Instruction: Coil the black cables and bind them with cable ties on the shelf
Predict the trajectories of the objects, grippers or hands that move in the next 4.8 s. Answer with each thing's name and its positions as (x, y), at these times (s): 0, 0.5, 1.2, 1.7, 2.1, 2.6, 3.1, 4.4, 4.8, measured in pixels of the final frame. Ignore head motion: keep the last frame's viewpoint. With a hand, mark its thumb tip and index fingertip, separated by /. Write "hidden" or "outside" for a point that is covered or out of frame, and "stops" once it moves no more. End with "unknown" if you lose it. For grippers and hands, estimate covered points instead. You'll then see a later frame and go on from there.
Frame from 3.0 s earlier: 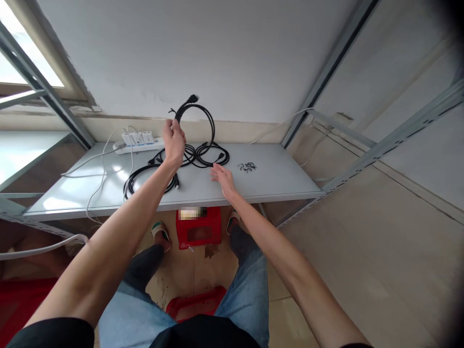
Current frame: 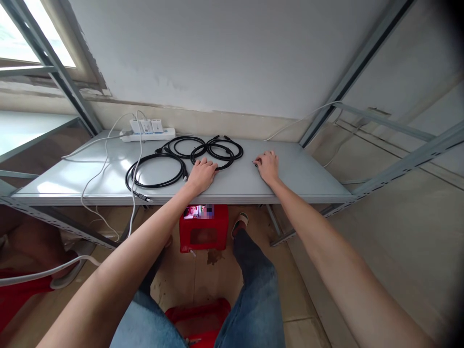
black cable tie: hidden (257, 155) (258, 154) (229, 156) (223, 159) (223, 160) (220, 162) stops
right hand: (254, 158)/(254, 164) (261, 149)/(260, 156) (259, 150)/(261, 158) (229, 151)/(233, 160) (221, 154)/(225, 162) (221, 157)/(223, 163) (219, 160)/(217, 164) (217, 158)/(219, 164) (215, 159)/(220, 165)

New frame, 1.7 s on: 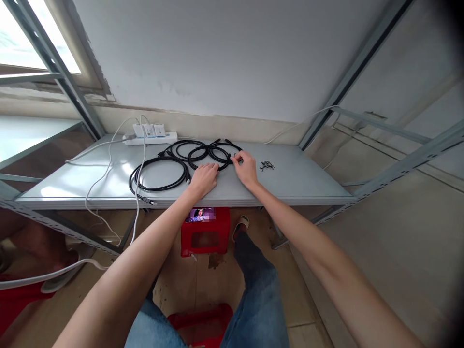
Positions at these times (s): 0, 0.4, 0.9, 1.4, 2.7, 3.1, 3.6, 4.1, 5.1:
black cable tie: (233, 159) (226, 162) (226, 164) (223, 165) (223, 167) (224, 167) (223, 171) (230, 169) (224, 173)
right hand: (232, 155)/(236, 164) (225, 157)/(228, 166) (224, 160)/(227, 166) (223, 164)/(221, 167) (221, 162)/(222, 167) (219, 162)/(223, 168) (219, 163)/(226, 167) (223, 158)/(230, 165) (219, 166)/(228, 170)

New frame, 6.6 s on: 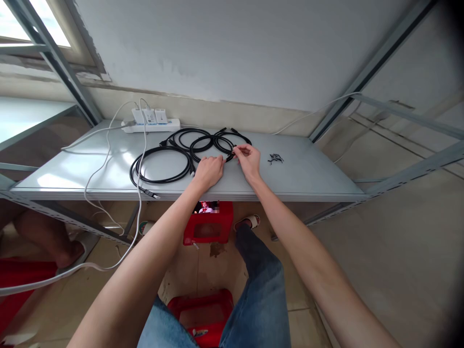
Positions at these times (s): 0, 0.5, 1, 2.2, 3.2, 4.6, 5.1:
black cable tie: (234, 151) (229, 154) (226, 156) (226, 158) stops
left hand: (224, 161)/(220, 164) (224, 162)/(220, 164) (224, 161)/(221, 163) (223, 162)/(220, 164) (214, 164)/(217, 163) (225, 163)/(222, 161) (225, 163)/(222, 160)
right hand: (232, 144)/(234, 150) (225, 149)/(231, 155) (221, 149)/(228, 157) (222, 151)/(227, 159) (223, 159)/(216, 162) (225, 155)/(221, 157) (226, 155)/(222, 160)

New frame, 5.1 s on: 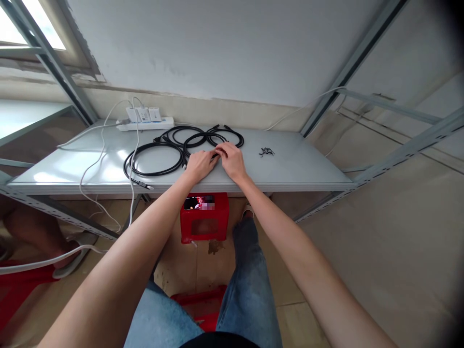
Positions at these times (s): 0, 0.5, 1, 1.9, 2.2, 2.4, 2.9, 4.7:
right hand: (218, 147)/(214, 152) (223, 149)/(218, 150) (216, 151)/(219, 153) (221, 158)/(215, 155) stops

